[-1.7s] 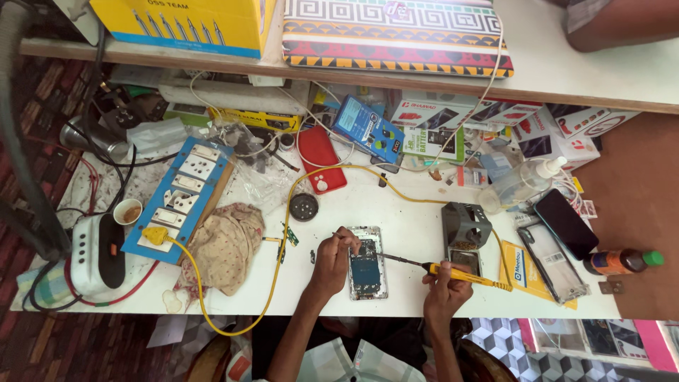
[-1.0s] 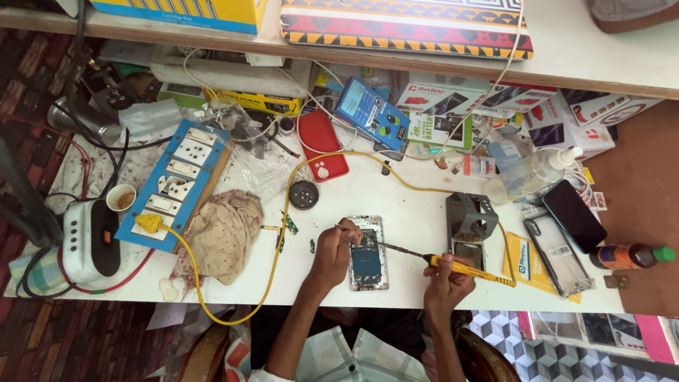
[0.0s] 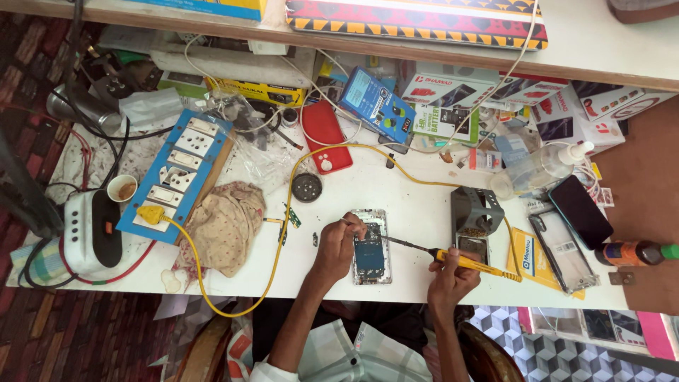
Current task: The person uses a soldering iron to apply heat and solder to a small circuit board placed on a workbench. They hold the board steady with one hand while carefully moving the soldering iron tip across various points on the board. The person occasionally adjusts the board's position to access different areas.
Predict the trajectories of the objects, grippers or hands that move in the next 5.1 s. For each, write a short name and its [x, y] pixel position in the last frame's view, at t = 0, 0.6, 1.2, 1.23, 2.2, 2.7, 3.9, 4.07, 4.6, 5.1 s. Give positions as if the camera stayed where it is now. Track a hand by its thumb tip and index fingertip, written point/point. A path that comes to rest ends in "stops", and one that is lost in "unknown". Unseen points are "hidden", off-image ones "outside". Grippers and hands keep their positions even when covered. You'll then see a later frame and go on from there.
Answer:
left hand: [356, 221]/[355, 234] [356, 223]/[355, 235] [355, 221]/[354, 234] [355, 221]/[354, 234] [355, 221]/[356, 235] [354, 219]/[356, 234] [355, 219]/[357, 232] [355, 217]/[357, 231] [357, 216]/[362, 220] [352, 216]/[360, 219]

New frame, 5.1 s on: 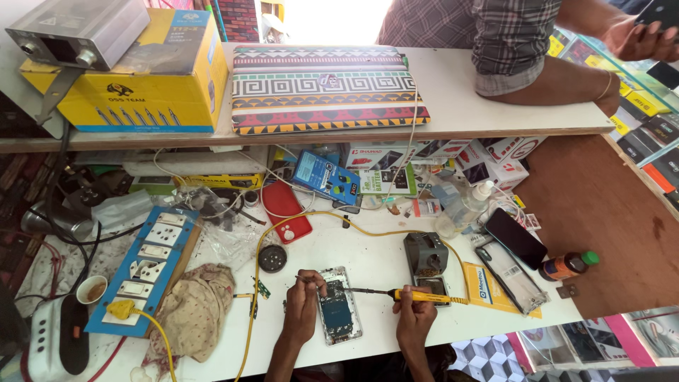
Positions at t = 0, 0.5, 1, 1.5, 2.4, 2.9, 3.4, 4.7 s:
yellow soldering iron: [414, 296] [412, 298] [414, 300] [410, 297] [414, 300] [412, 300] [413, 301] [410, 311]
left hand: [311, 279]/[321, 282] [311, 278]/[318, 269] [307, 274]/[318, 276] [314, 281]/[323, 288] [296, 272]/[311, 275] [310, 268]/[323, 271] [304, 288]/[316, 287] [306, 279]/[315, 281]
right hand: [406, 287]/[403, 292] [404, 289]/[402, 295] [405, 292]/[404, 297] [403, 290]/[401, 294] [406, 291]/[403, 297] [406, 291]/[403, 297] [407, 292]/[404, 298] [401, 300]/[403, 306]

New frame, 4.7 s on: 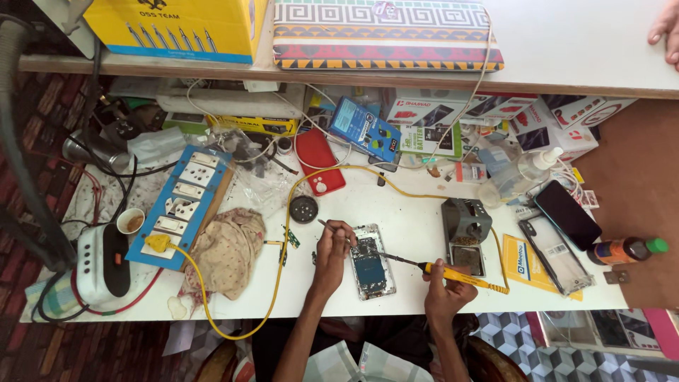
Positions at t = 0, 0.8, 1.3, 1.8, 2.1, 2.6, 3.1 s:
metal tweezers: [336, 232] [341, 229] [348, 230] [349, 236] [351, 240] [347, 237] [360, 247]
left hand: [341, 229]/[350, 232] [338, 225]/[353, 231] [347, 228]/[359, 236] [347, 234]/[358, 243] [349, 237]/[362, 248] [347, 234]/[363, 242] [360, 245]/[371, 252]

